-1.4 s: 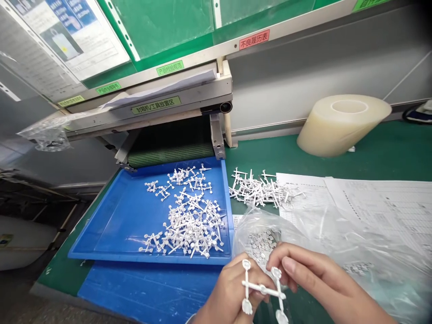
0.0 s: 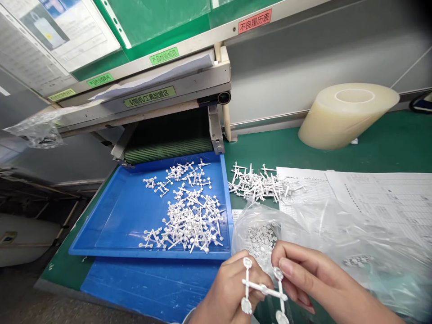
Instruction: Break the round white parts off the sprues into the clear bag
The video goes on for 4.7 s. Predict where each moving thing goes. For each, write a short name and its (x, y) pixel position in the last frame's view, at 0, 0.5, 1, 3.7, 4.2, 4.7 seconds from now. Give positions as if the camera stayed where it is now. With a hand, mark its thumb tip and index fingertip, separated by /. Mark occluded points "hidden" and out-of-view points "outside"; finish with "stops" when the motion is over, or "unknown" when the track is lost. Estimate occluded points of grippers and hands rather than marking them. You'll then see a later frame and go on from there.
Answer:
white plastic sprue: (263, 289) (260, 281) (255, 272) (244, 272) (266, 283) (271, 289)
left hand: (266, 292)/(274, 304) (261, 279)/(263, 296) (255, 274)/(263, 288) (243, 267)/(249, 278) (270, 277)/(279, 289) (281, 284)/(291, 293)
right hand: (275, 258)/(284, 283) (268, 263)/(281, 283) (276, 245)/(286, 266) unknown

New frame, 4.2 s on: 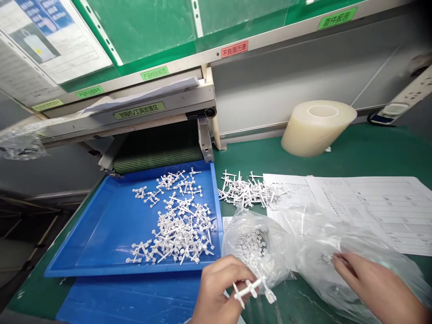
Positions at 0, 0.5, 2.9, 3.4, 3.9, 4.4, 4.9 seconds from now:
white plastic sprue: (250, 288) (254, 293) (251, 183) hidden hidden hidden hidden
white plastic sprue: hidden hidden hidden hidden (204, 206) (241, 273) (239, 277)
left hand: (254, 282)/(262, 293) (262, 288)/(271, 295) (249, 197)/(253, 189) (198, 193)/(196, 190) (199, 205)/(204, 216) (253, 283)/(258, 277) (247, 280)/(257, 284)
right hand: (330, 256)/(333, 267) (296, 271)/(314, 295) unknown

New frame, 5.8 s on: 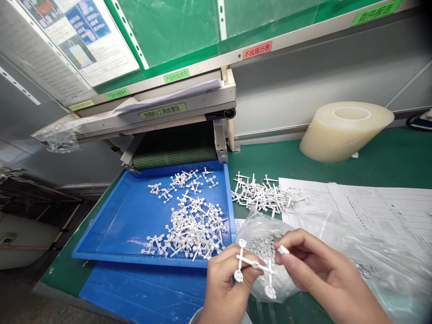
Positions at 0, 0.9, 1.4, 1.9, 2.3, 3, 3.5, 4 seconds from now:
white plastic sprue: (255, 265) (258, 269) (258, 267) (255, 279) (264, 280) (269, 283) (270, 280) (273, 281)
few round white parts: (283, 250) hidden hidden (317, 294) hidden hidden hidden hidden
left hand: (262, 267)/(269, 275) (261, 268)/(266, 270) (258, 266)/(268, 264) (248, 265)/(258, 266) (269, 273)/(283, 273) (267, 273)/(281, 263) (268, 275)/(281, 269) (270, 278)/(281, 278)

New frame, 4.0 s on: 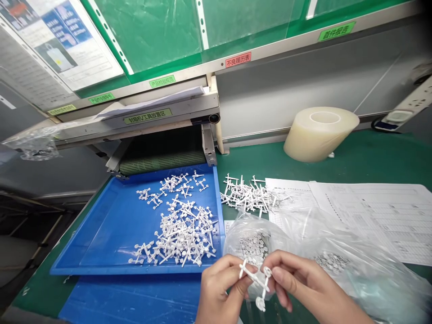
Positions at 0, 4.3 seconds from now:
left hand: (252, 277)/(262, 275) (204, 250)/(217, 254)
right hand: (266, 267)/(265, 281) (218, 233)/(227, 251)

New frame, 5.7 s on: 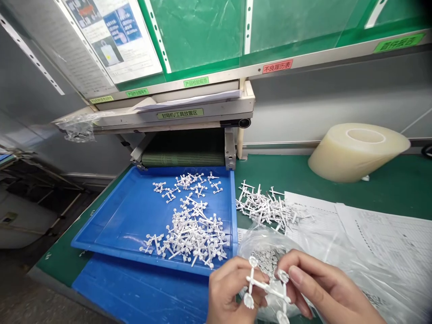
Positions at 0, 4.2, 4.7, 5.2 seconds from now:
white plastic sprue: (267, 288) (275, 296) (282, 302) (275, 287)
left hand: (271, 284)/(274, 283) (268, 289)/(276, 297) (269, 288)/(283, 303) (264, 284)/(268, 294)
right hand: (281, 264)/(280, 289) (330, 301)/(317, 287) (301, 296)/(294, 307) (298, 295)/(295, 298)

